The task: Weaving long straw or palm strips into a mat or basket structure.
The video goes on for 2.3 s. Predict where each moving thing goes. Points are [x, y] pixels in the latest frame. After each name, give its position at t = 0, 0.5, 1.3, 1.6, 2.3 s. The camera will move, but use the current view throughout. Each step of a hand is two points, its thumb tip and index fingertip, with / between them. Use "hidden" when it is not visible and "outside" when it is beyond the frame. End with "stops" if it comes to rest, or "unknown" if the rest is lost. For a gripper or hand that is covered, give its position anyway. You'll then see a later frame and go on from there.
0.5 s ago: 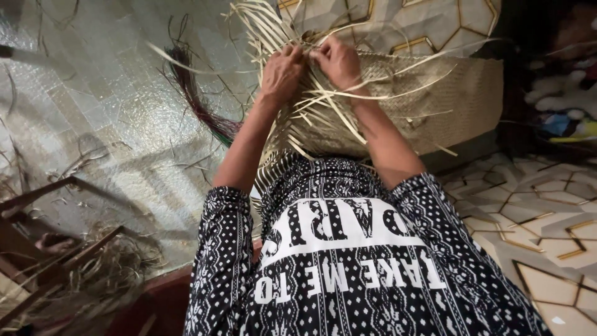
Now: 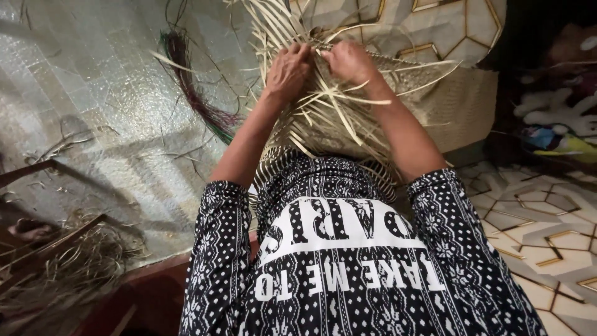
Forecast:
left hand: [309, 65]/[309, 56] [309, 61]/[309, 59] [308, 55]/[310, 56] [307, 58]/[307, 59] [295, 64]/[286, 81]
right hand: [323, 55]/[335, 72] [316, 46]/[314, 49] [311, 10]/[312, 16] [309, 44]/[314, 42] [310, 44]/[317, 45]

